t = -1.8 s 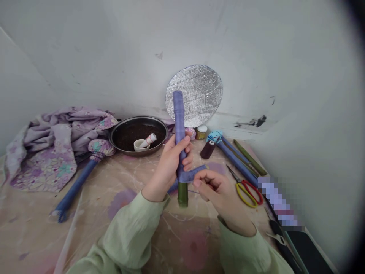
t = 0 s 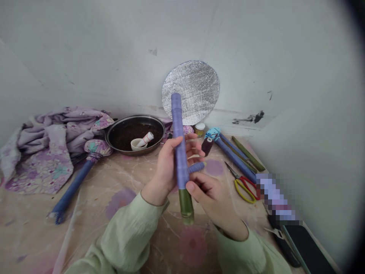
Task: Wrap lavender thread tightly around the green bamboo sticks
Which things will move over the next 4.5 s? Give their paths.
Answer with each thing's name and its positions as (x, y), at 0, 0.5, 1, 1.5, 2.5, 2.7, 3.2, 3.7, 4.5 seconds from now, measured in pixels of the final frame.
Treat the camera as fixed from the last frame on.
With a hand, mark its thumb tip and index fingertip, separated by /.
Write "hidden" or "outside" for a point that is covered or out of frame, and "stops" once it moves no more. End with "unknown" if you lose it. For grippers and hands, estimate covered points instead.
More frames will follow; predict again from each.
green bamboo stick wrapped in lavender thread: (180, 155) (174, 150) (171, 145) (171, 145) (174, 148) (173, 149) (172, 151) (168, 152) (163, 155)
left hand: (186, 137)/(195, 137) (194, 138)/(183, 134) (185, 135)/(176, 138) (191, 129)/(181, 146) (182, 129)/(179, 142) (180, 129)/(180, 142) (177, 136)/(172, 146) (177, 136)/(164, 155) (161, 131)/(162, 162)
right hand: (181, 180)/(186, 191) (181, 182)/(182, 185) (188, 187)/(192, 190) (187, 186)/(191, 189) (190, 179)/(194, 185) (189, 181)/(193, 187) (186, 185)/(192, 190) (181, 193)/(191, 197) unknown

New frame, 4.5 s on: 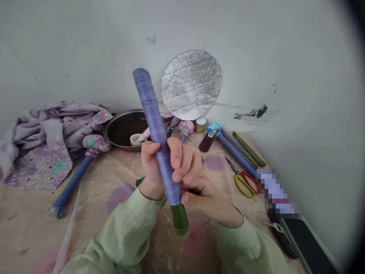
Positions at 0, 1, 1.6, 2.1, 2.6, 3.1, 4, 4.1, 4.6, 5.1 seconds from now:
green bamboo stick wrapped in lavender thread: (161, 151) (172, 141) (172, 147) (170, 149) (187, 135) (181, 131) (185, 125) (182, 124) (180, 142) (176, 146)
thin bamboo spool of lavender thread: (141, 182) (141, 182) (141, 182) (141, 182) (141, 182) (184, 167) stops
left hand: (159, 125)/(161, 158) (182, 125)/(184, 132) (175, 124)/(177, 134) (170, 119)/(189, 120) (195, 133)/(195, 131) (188, 129)/(192, 125) (197, 133)/(191, 121) (194, 130)/(189, 120) (183, 130)/(194, 128) (185, 128)/(184, 138)

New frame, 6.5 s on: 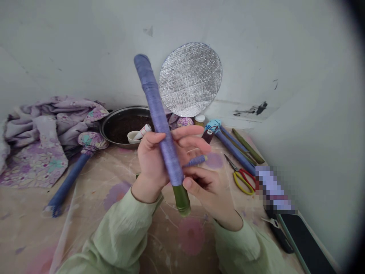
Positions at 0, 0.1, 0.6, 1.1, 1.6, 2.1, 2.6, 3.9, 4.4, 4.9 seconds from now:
green bamboo stick wrapped in lavender thread: (163, 135) (165, 135) (178, 135) (179, 126) (178, 122) (174, 129) (176, 136) (169, 132) (181, 140) (175, 139)
thin bamboo spool of lavender thread: (189, 163) (189, 163) (189, 163) (189, 163) (181, 165) (191, 163) stops
left hand: (167, 128)/(184, 121) (170, 130)/(189, 121) (184, 129)/(197, 124) (189, 129)/(190, 126) (188, 130)/(189, 121) (177, 126)/(188, 122) (180, 126)/(190, 124) (175, 132)/(190, 127) (195, 137)/(194, 124) (189, 125)/(195, 129)
right hand: (180, 179)/(176, 184) (180, 179)/(175, 186) (182, 174)/(185, 181) (180, 174)/(184, 171) (186, 173)/(188, 180) (187, 171)/(189, 179) (184, 173)/(186, 181) (176, 187)/(178, 199) (187, 179)/(192, 185) (179, 188)/(186, 192)

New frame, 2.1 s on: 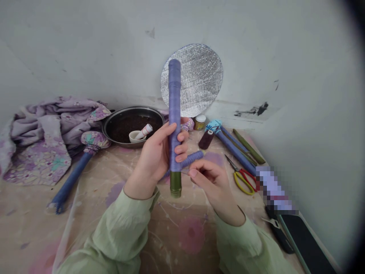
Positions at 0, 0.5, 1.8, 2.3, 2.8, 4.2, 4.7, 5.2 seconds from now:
green bamboo stick wrapped in lavender thread: (175, 129) (177, 135) (170, 131) (181, 139) (176, 138) (174, 139) (170, 143) (166, 136)
left hand: (178, 125)/(189, 122) (181, 126)/(191, 124) (176, 131)/(191, 126) (195, 136)/(194, 124) (189, 124)/(196, 128) (182, 125)/(193, 125) (175, 120)/(183, 123) (180, 125)/(191, 116)
right hand: (187, 169)/(189, 177) (184, 171)/(186, 180) (177, 185)/(179, 197) (187, 177)/(193, 184) (180, 186)/(187, 190) (181, 179)/(185, 188) (183, 178)/(188, 188) (179, 182)/(180, 200)

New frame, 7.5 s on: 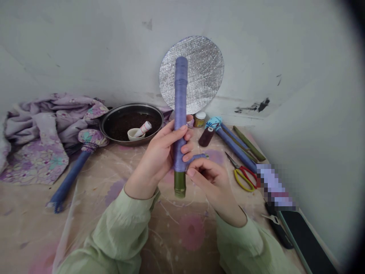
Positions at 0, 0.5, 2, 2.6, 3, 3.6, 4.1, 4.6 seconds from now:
green bamboo stick wrapped in lavender thread: (180, 127) (181, 134) (168, 129) (179, 130) (179, 123) (178, 126) (179, 138) (175, 139)
left hand: (189, 127)/(194, 119) (182, 126)/(197, 121) (172, 132)/(202, 113) (187, 125)/(187, 122) (190, 120)/(190, 120) (188, 121)/(189, 120) (180, 123)/(195, 121) (181, 121)/(194, 119)
right hand: (186, 169)/(189, 178) (184, 173)/(187, 180) (182, 175)/(175, 187) (183, 163)/(188, 174) (184, 169)/(189, 177) (185, 171)/(187, 175) (183, 173)/(186, 176) (181, 173)/(188, 179)

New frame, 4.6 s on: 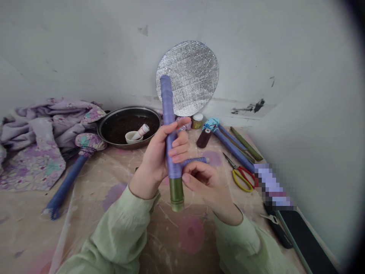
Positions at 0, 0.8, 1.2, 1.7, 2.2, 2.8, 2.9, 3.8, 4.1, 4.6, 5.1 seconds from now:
green bamboo stick wrapped in lavender thread: (171, 142) (170, 138) (191, 133) (188, 132) (186, 134) (180, 137) (181, 137) (184, 147) (191, 147) (185, 139) (186, 144)
left hand: (177, 124)/(189, 121) (170, 125)/(185, 122) (199, 136)/(191, 120) (193, 132)/(192, 124) (190, 132)/(193, 127) (190, 131)/(191, 125) (189, 129)/(194, 124) (192, 123)/(193, 136) (202, 132)/(208, 139) (199, 138)/(196, 130) (197, 135)/(193, 141)
right hand: (177, 175)/(184, 181) (173, 180)/(171, 190) (181, 167)/(188, 176) (180, 174)/(184, 178) (182, 175)/(184, 178) (182, 174)/(185, 177) (182, 174)/(185, 178) (188, 174)/(183, 191) (182, 175)/(185, 184) (182, 172)/(188, 177) (182, 178)/(187, 182)

